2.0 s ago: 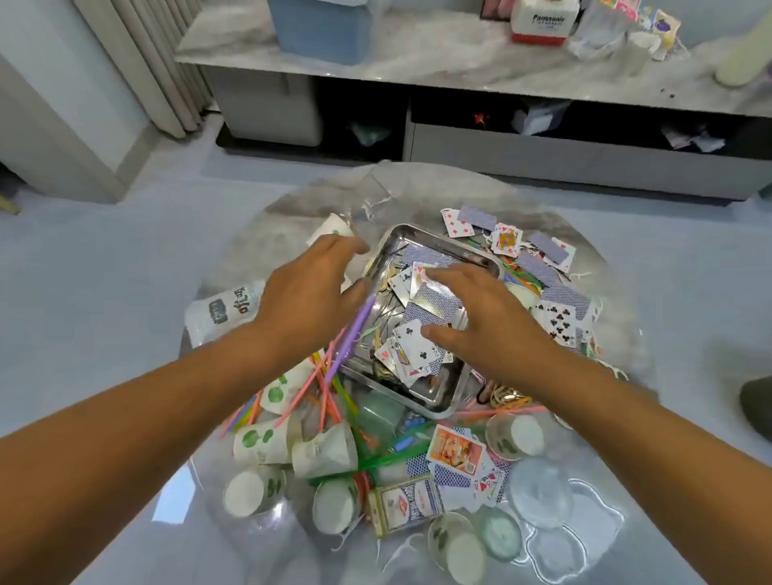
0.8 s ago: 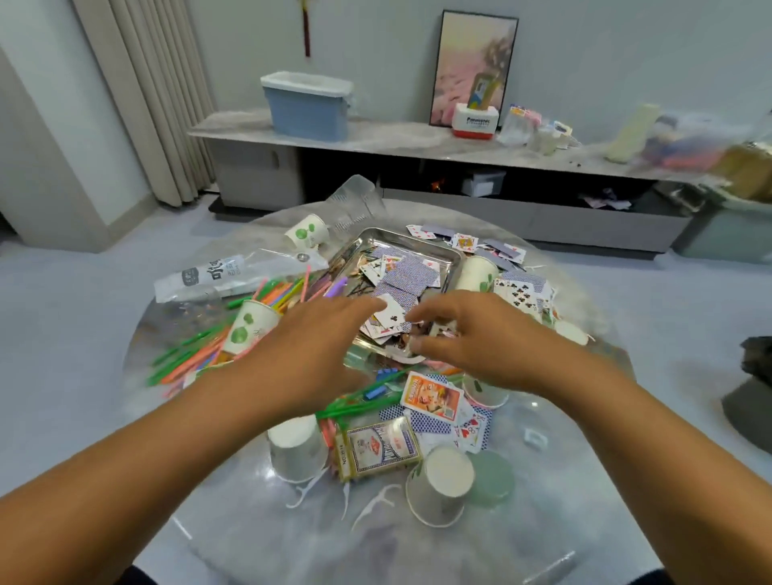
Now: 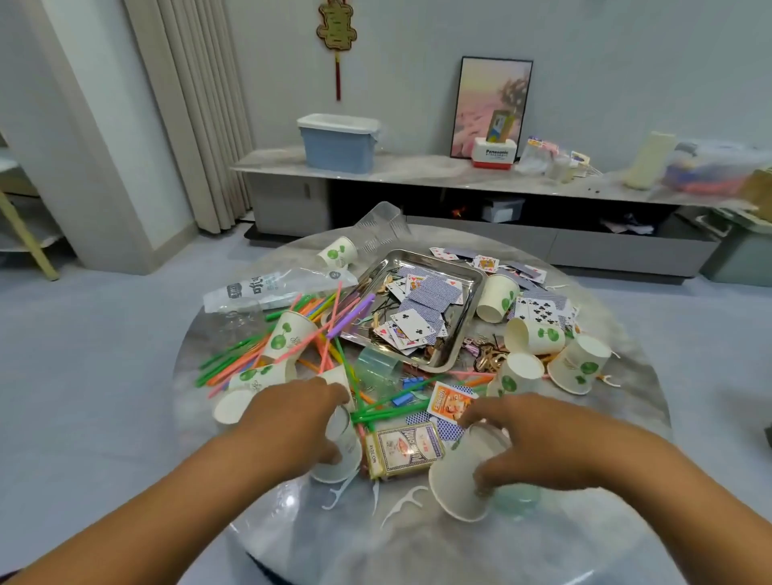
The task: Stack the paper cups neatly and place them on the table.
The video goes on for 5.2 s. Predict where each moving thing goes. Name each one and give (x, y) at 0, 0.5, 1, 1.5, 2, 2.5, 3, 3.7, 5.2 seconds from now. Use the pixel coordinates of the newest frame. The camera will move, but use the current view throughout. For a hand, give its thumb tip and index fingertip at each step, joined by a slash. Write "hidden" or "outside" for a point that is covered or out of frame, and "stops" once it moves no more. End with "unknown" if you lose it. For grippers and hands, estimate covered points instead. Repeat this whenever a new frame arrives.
white paper cup with green print: (468, 474) (433, 388) (434, 373) hidden hidden hidden hidden hidden hidden
white paper cup with green print: (339, 449) (387, 337) (392, 333) (440, 326) hidden hidden hidden hidden hidden
white paper cup with green print: (337, 384) (337, 384) (337, 384) (337, 384) (337, 384) (332, 385) (341, 337) (372, 339) hidden
white paper cup with green print: (235, 409) (235, 409) (235, 409) (235, 409) (235, 409) (235, 409) (235, 409) (235, 409) (325, 341)
stack of nested paper cups: hidden hidden hidden hidden (537, 351) (519, 342) (456, 338) (399, 341) (389, 356)
left hand: (345, 450)/(354, 388) (366, 303)/(373, 302) (413, 320)/(423, 328) (470, 380)/(463, 329) (389, 360)/(386, 289) (324, 405)/(343, 360) (327, 352)/(347, 310) (378, 311)/(387, 317) (313, 326)/(310, 344)
right hand: (473, 478)/(453, 419) (445, 375)/(445, 307) (456, 316)/(438, 312) (411, 337)/(433, 295) (503, 345)/(543, 330) (489, 351)/(524, 333) (435, 358)/(462, 312) (369, 368)/(410, 284) (371, 389)/(387, 330)

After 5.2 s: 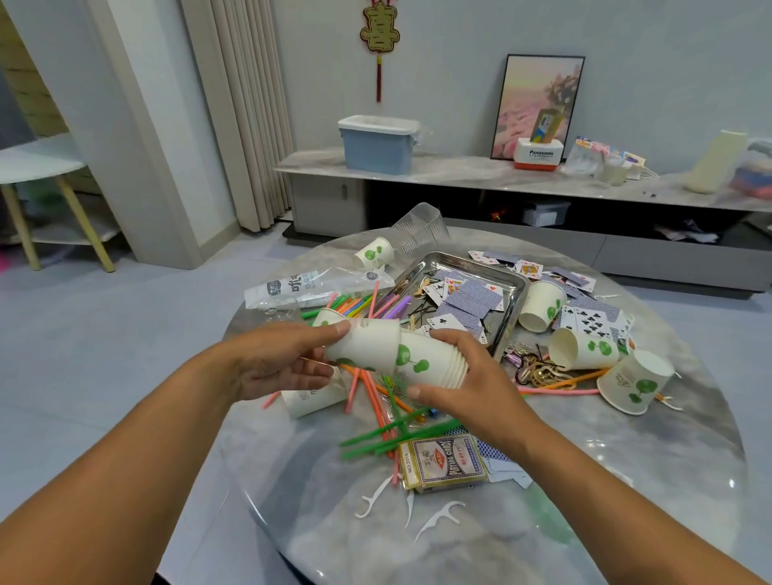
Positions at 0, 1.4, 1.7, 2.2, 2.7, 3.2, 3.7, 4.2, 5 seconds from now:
white paper cup with green print: (327, 321) (328, 335) (337, 335) (394, 304) (462, 333) hidden hidden hidden hidden
white paper cup with green print: (636, 381) (636, 381) (636, 381) (636, 381) (636, 381) (619, 383) (543, 340) (537, 363) hidden
stack of nested paper cups: (429, 363) (449, 351) (454, 350) (470, 336) (494, 330) (493, 328) (467, 326) (475, 333) (469, 328)
left hand: (355, 327)/(348, 346) (328, 349)/(303, 311) (341, 363)/(321, 323) (372, 283)/(384, 293) (483, 315)/(472, 325) (470, 302)/(477, 332) (445, 300)/(448, 324) (458, 300)/(458, 311) (452, 314)/(452, 333)
right hand: (410, 396)/(429, 336) (445, 337)/(476, 306) (451, 336)/(484, 307) (482, 312)/(502, 306) (543, 282)/(524, 285) (604, 370)/(626, 344) (538, 305)/(529, 322) (517, 339)/(518, 350) (575, 354)/(579, 333)

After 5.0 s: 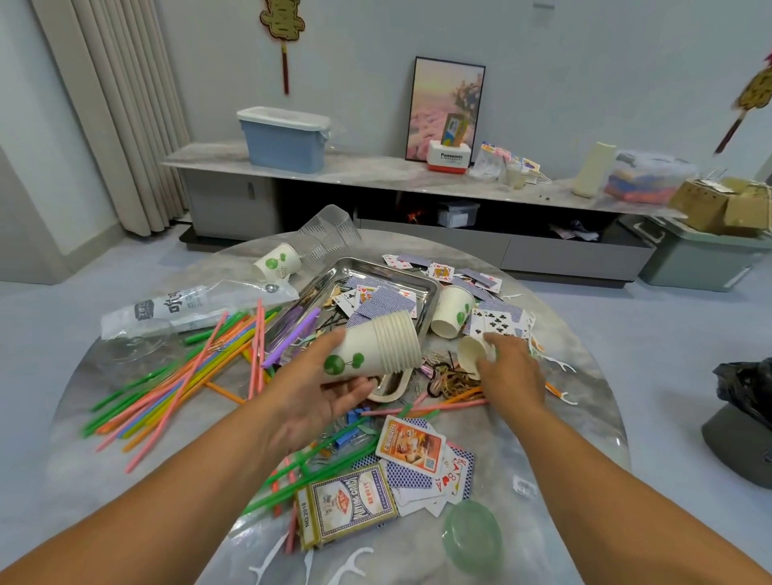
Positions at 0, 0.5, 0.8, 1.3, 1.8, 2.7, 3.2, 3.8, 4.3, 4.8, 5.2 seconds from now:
white paper cup with green print: (476, 353) (412, 295) (396, 317) hidden hidden hidden hidden hidden hidden hidden hidden
white paper cup with green print: (451, 311) (451, 311) (451, 311) (449, 308) (415, 272) hidden hidden hidden hidden hidden hidden
white paper cup with green print: (277, 263) (277, 263) (277, 263) (277, 263) (277, 263) (277, 263) (286, 258) (273, 232) hidden hidden hidden
stack of nested paper cups: (372, 347) (345, 332) (346, 328) (336, 299) (324, 296) (341, 254) (351, 253) (319, 207) (229, 227) (229, 243) (217, 245)
left hand: (351, 333)/(355, 353) (319, 319)/(328, 340) (315, 311)/(324, 331) (307, 294)/(320, 309) (296, 290)/(310, 311) (257, 267)/(232, 244) (290, 277)/(274, 251) (277, 259)/(276, 224) (256, 248)/(246, 210) (234, 278)/(211, 240) (204, 274)/(169, 235)
right hand: (482, 360)/(486, 337) (437, 288)/(422, 290) (405, 319)/(391, 318) (439, 303)/(472, 285) (413, 264)/(435, 262) (345, 229)/(363, 237) (357, 234)/(371, 238) (312, 192)/(350, 168) (219, 192)/(226, 185) (272, 240)/(274, 230) (315, 299)/(315, 296)

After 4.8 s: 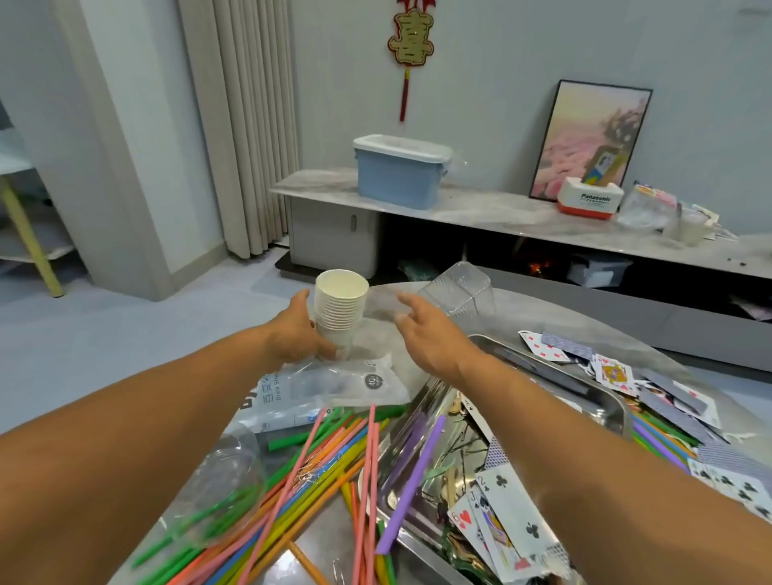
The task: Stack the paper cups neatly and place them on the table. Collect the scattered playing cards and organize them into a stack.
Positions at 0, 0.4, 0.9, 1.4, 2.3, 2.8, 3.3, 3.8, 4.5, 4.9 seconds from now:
left hand: (339, 358)/(315, 297) (305, 361)/(269, 295) (387, 492)/(362, 377) outside outside outside outside outside outside outside
right hand: (396, 314)/(396, 296) (451, 417)/(447, 406) (508, 493)/(491, 478) outside outside outside outside outside outside outside

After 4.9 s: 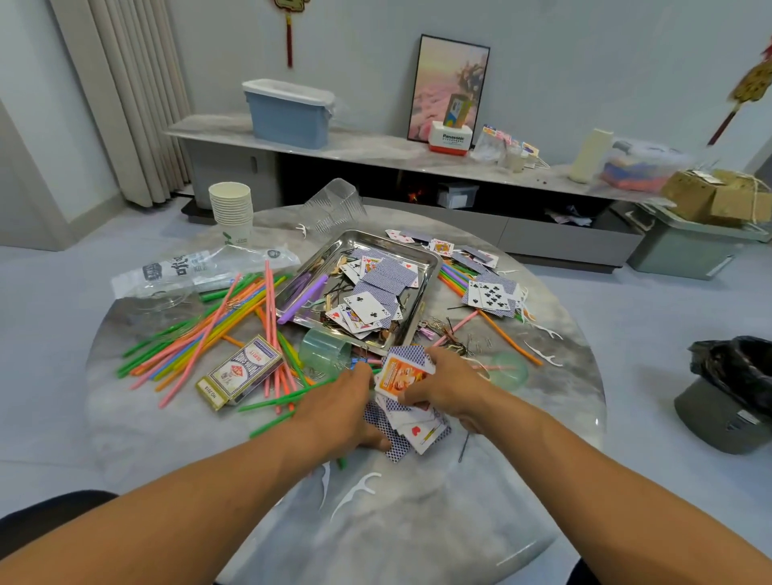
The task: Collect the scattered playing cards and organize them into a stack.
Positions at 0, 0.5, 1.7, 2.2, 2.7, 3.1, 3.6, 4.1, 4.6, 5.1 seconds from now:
bunch of playing cards with orange joker: (407, 402) (406, 423) (400, 428) (393, 408) (417, 383) (431, 394) (400, 393) (400, 393) (410, 395) (403, 312)
left hand: (393, 443)/(371, 386) (391, 450)/(378, 393) (393, 453)/(371, 397) (372, 446)/(373, 397) (378, 447)/(375, 412) (360, 453)/(359, 412) (375, 422)/(375, 363) (387, 408)/(399, 380) (407, 421)/(406, 371) (372, 316)/(365, 296)
right hand: (400, 405)/(410, 367) (386, 423)/(395, 396) (388, 426)/(390, 394) (409, 407)/(397, 375) (413, 400)/(423, 367) (422, 404)/(429, 376) (413, 412)/(403, 388) (412, 406)/(408, 366) (413, 410)/(403, 362) (404, 324)/(409, 313)

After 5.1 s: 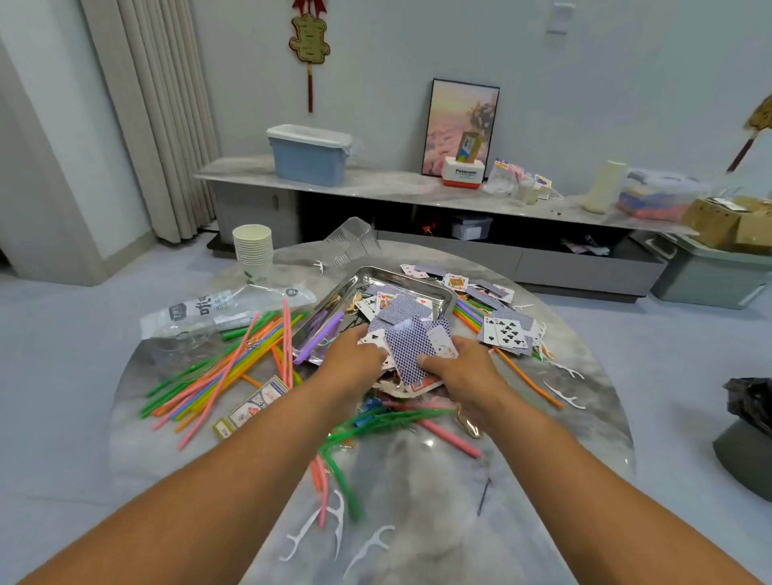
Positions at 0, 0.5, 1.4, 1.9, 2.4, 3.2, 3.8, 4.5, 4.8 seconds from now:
bunch of playing cards with orange joker: (416, 351) (393, 316) (404, 305) (384, 327) (404, 293) (394, 309) (411, 287) (401, 307) (400, 303)
loose pile of playing cards: (388, 317) (370, 342) (375, 327) (367, 301) (364, 309) (372, 308) (378, 298) (373, 288) (380, 285)
left hand: (385, 355)/(378, 334) (362, 329)/(342, 334) (362, 335)/(352, 339) (369, 336)/(374, 334) (357, 313)/(336, 290) (374, 325)/(361, 293) (358, 310)/(361, 289) (377, 304)/(378, 298) (382, 303)/(386, 296)
right hand: (417, 363)/(422, 352) (390, 326)/(399, 329) (399, 309)/(406, 310) (372, 329)/(381, 332) (393, 291)/(395, 298) (381, 304)/(412, 300) (396, 284)/(418, 284) (384, 299)/(407, 296) (391, 295)/(402, 299)

